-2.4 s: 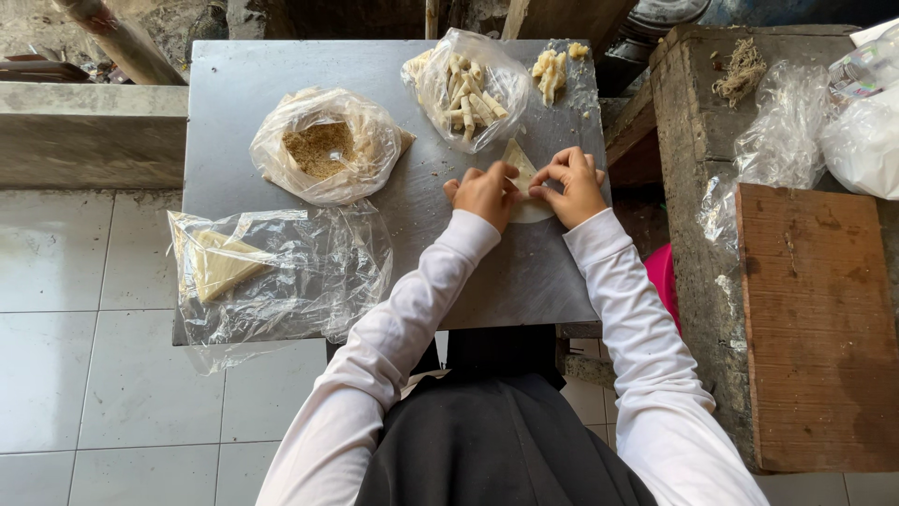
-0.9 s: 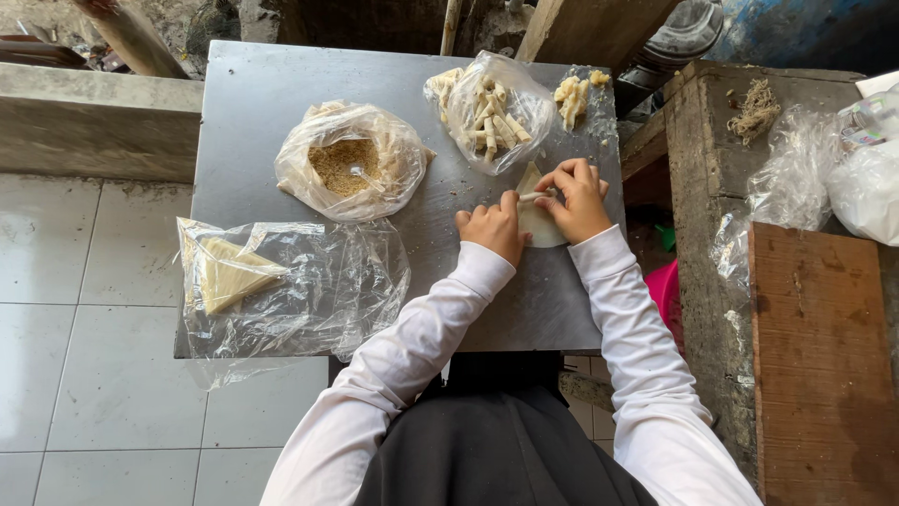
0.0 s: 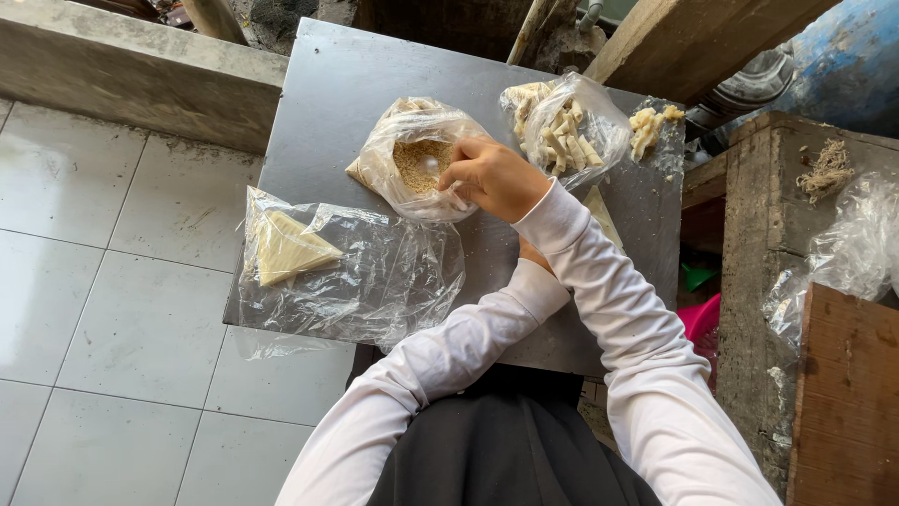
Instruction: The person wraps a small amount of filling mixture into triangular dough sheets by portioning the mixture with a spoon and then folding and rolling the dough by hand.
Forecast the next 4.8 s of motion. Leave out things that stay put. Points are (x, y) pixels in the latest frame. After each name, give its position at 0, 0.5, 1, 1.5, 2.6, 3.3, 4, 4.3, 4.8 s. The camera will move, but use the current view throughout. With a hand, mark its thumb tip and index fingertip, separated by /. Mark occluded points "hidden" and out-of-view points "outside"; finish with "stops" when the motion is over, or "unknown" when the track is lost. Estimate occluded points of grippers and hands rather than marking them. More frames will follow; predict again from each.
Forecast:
clear plastic spoon: (437, 169) (448, 155) (446, 148) (455, 163) (621, 241) (643, 241) hidden hidden hidden
left hand: (571, 239)/(584, 235) (579, 242)/(579, 227) (583, 248)/(577, 227) (586, 250)/(582, 227) (573, 257)/(578, 218) (576, 252)/(588, 216) (583, 247)/(596, 221) (588, 259)/(605, 232) (586, 246)/(606, 236)
right hand: (458, 190)/(442, 184) (454, 137)/(459, 133) (449, 140)/(451, 135) (476, 134)/(466, 146) (671, 237)/(654, 239) (695, 247)/(678, 244) (505, 224)/(515, 179) (632, 261)/(640, 251) (621, 251)/(625, 245)

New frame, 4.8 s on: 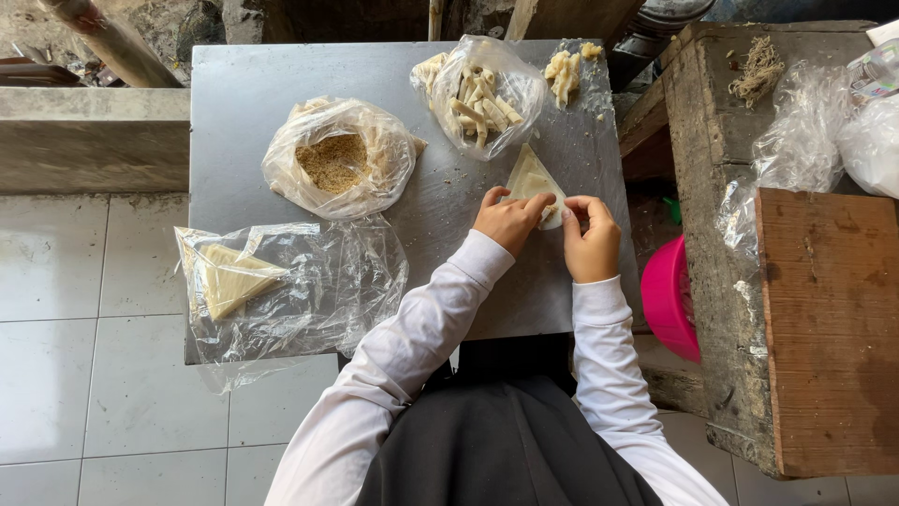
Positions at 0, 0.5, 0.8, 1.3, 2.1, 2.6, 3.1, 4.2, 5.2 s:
triangular dough sheet: (535, 187) (537, 187) (537, 188) (539, 193) (539, 190) (540, 188) (539, 190) (547, 152) hidden
left hand: (532, 213)/(548, 198) (529, 210)/(546, 187) (544, 220)/(540, 191) (532, 202)/(536, 181) (532, 198)/(537, 182) (537, 202)/(534, 181) (530, 207)/(530, 179) (528, 213)/(513, 155) (519, 179)/(511, 176)
right hand: (566, 209)/(569, 203) (548, 225)/(547, 206) (553, 210)/(549, 205) (548, 204)/(553, 196) (548, 202)/(549, 191) (544, 201)/(549, 191) (540, 203)/(546, 192) (549, 156)/(551, 151) (388, 155)/(381, 157)

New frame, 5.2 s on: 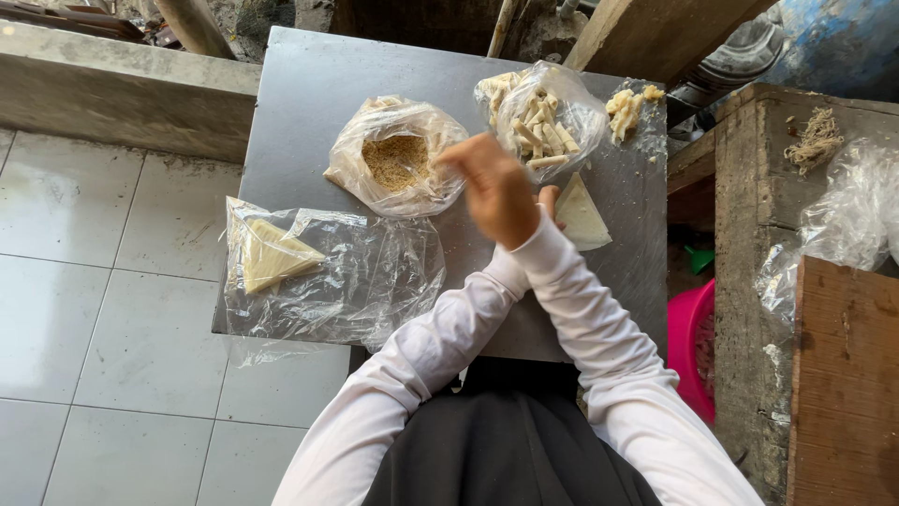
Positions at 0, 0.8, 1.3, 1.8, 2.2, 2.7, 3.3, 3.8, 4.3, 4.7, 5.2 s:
clear plastic spoon: hidden hidden hidden (413, 148) (419, 161) (459, 141) (598, 215) (591, 226) (608, 209) (526, 191) (412, 167)
left hand: (559, 203)/(551, 199) (535, 199)/(535, 161) (551, 197)/(554, 175) (545, 188)/(545, 168) (557, 205)/(561, 189) (554, 234)/(551, 220) (550, 244)/(547, 212) (546, 236)/(551, 207) (546, 240)/(545, 203) (536, 242)/(535, 218) (539, 236)/(544, 202)
right hand: (448, 159)/(442, 159) (571, 121)/(579, 107) (426, 177)/(407, 176) (414, 137)/(413, 132) (429, 146)/(425, 146) (505, 129)/(499, 130) (640, 217)/(635, 215) (626, 227)/(624, 223) (655, 213)/(650, 208) (454, 167)/(431, 143) (607, 232)/(618, 226)

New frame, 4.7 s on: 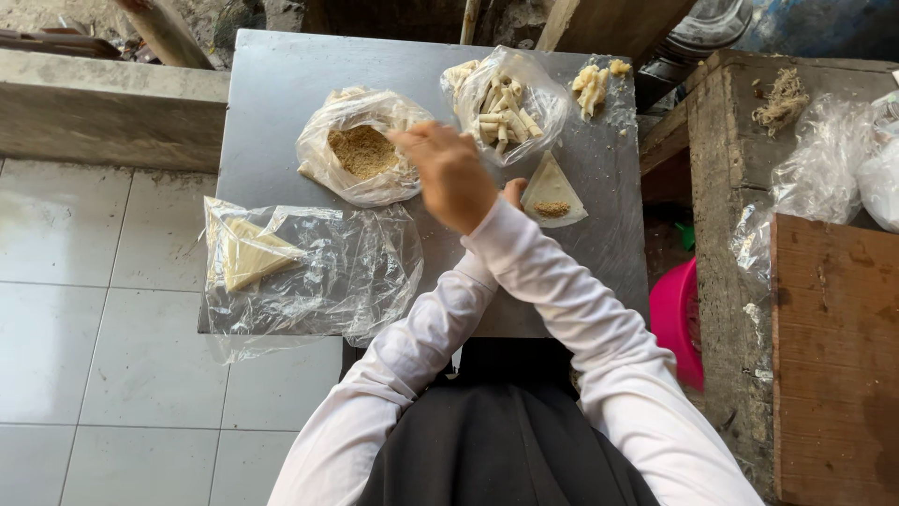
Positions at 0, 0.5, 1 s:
clear plastic spoon: (497, 171) (384, 157) (384, 157)
left hand: (518, 223)/(514, 199) (517, 214)/(518, 180) (535, 210)/(549, 180)
right hand: (416, 149)/(391, 127) (581, 203)/(591, 196) (578, 205)/(583, 201)

